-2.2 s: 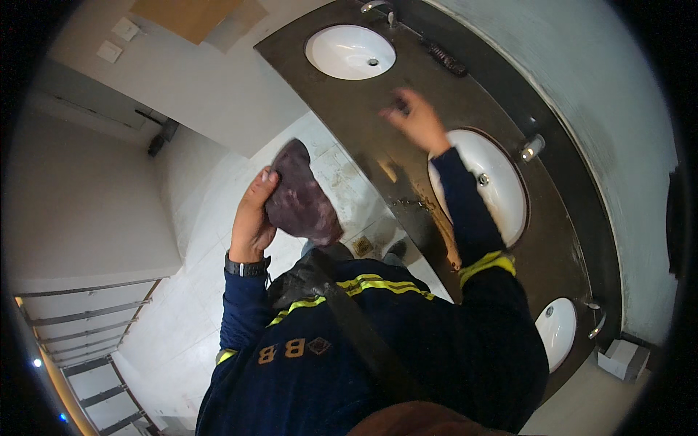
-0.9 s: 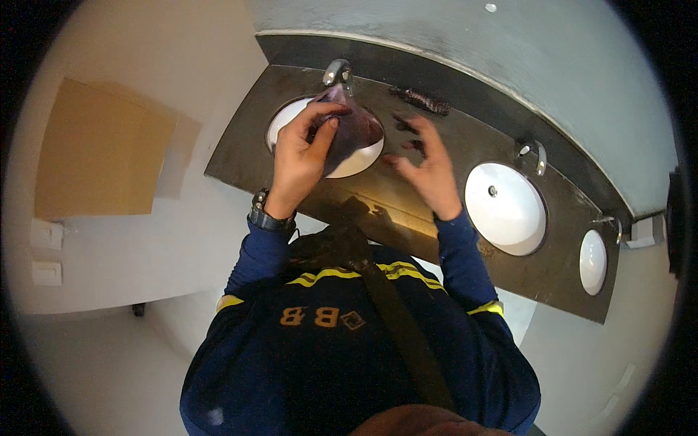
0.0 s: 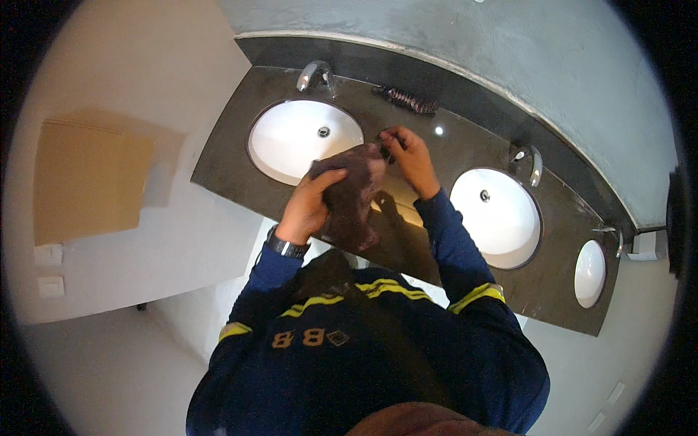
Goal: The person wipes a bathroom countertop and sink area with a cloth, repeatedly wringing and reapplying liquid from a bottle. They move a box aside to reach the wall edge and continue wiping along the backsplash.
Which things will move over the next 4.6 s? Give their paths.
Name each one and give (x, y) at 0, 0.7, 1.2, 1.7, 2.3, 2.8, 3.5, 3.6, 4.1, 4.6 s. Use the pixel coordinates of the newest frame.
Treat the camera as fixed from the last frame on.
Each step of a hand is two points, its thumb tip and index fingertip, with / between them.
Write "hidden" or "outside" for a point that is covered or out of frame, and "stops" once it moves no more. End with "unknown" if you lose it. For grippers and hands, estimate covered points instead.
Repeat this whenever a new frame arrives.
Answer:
purple cloth: (352, 194) (301, 190) (320, 150) (314, 162) (304, 166) (307, 171) (312, 174) (317, 171) stops
dark ribbed plastic bottle: (408, 100) (401, 97) (360, 125) (337, 106) (324, 117) (315, 107) (314, 107) (305, 104) (253, 104) (346, 107)
left hand: (336, 171)/(346, 160) (275, 174)/(290, 165) (303, 127)/(315, 112) (298, 135)/(315, 123) (286, 138)/(303, 124) (291, 140)/(306, 129) (294, 141)/(312, 130) (298, 138)/(318, 129) (301, 138)/(320, 130) (297, 139)/(314, 129)
right hand: (385, 138)/(385, 134) (410, 112)/(416, 93) (395, 142)/(382, 105) (382, 116)/(380, 82) (376, 126)/(375, 95) (367, 106)/(362, 73) (378, 95)/(361, 74) (372, 86)/(350, 69) (309, 76)/(319, 67) (411, 120)/(389, 83)

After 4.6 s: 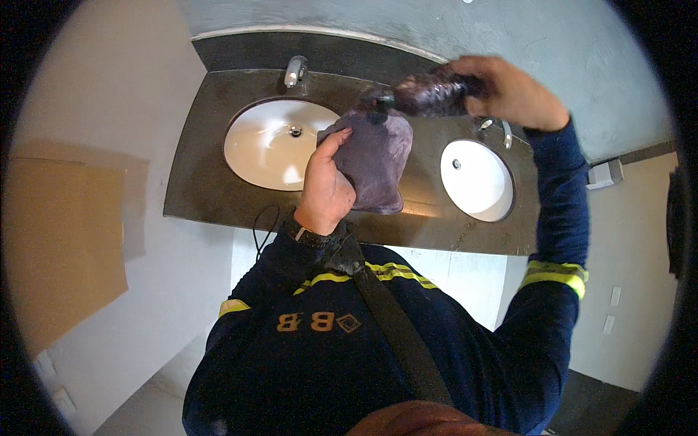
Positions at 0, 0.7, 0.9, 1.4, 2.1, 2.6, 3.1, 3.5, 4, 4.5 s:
purple cloth: (374, 159) (242, 118) (208, 93) (196, 79) (209, 56) (197, 57) (316, 58) (445, 96) (525, 144) (517, 128)
dark ribbed plastic bottle: (432, 95) (414, 168) (416, 169) stops
left hand: (347, 130)/(361, 118) (208, 102)/(215, 92) (185, 79)/(185, 74) (178, 68)/(175, 65) (193, 49)/(184, 47) (194, 51)/(188, 50) (294, 36)/(312, 33) (442, 70)/(444, 66) (424, 81)/(417, 75) (333, 96)/(328, 99)
right hand: (469, 106)/(443, 75) (417, 172)/(416, 161) (421, 176)/(422, 165) (437, 185)/(449, 172) (428, 178)/(440, 164) (428, 170)/(439, 155) (386, 96)/(407, 70) (458, 94)/(455, 85) (540, 131)/(541, 126) (526, 119)/(531, 116)

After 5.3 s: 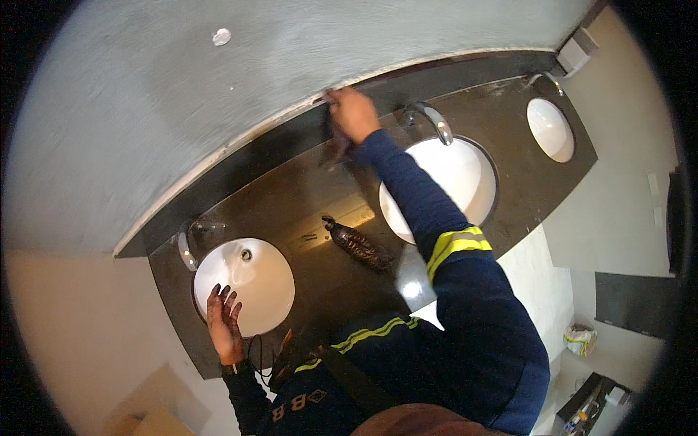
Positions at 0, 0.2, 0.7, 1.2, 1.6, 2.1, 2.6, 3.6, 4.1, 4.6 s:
purple cloth: (336, 136) (399, 105) (282, 148) (304, 154) (373, 115) (228, 192) (332, 120) (214, 190) (190, 202) (282, 165)
left hand: (215, 301)/(217, 287) (210, 328)/(213, 315) (198, 339)/(202, 328) (182, 344)/(186, 332) (188, 357)/(191, 348) (178, 341)/(183, 332) (186, 350)/(191, 342) (184, 366)/(187, 358) (186, 363)/(189, 354) (183, 356)/(187, 347)
right hand: (338, 104)/(335, 95) (394, 80)/(392, 69) (276, 129)/(277, 119) (304, 119)/(312, 102) (374, 87)/(377, 75) (229, 168)/(223, 154) (331, 103)/(328, 90) (204, 175)/(201, 167) (168, 207)/(170, 201) (248, 154)/(237, 139)

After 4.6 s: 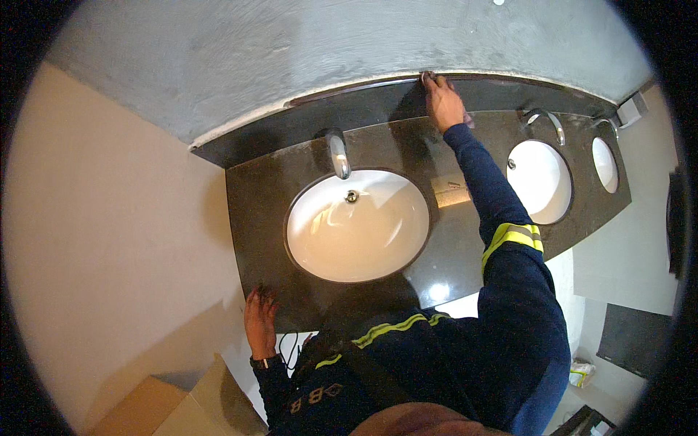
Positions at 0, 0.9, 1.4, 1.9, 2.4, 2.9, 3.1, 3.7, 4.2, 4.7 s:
purple cloth: (458, 111) (425, 82) (499, 93) (332, 114) (251, 160) (221, 152) (233, 157) (224, 159) (215, 163) (293, 116)
left hand: (254, 297)/(258, 287) (264, 282)/(268, 271) (289, 270)/(289, 262) (272, 293)/(275, 284) (260, 324)/(265, 316) (264, 334)/(267, 325) stops
right hand: (427, 89)/(419, 73) (431, 94)/(420, 78) (502, 88)/(498, 74) (334, 104)/(332, 95) (226, 140)/(230, 132) (200, 152)/(203, 148) (218, 140)/(218, 135) (212, 142)/(214, 138) (204, 145)/(206, 141) (263, 122)/(260, 116)

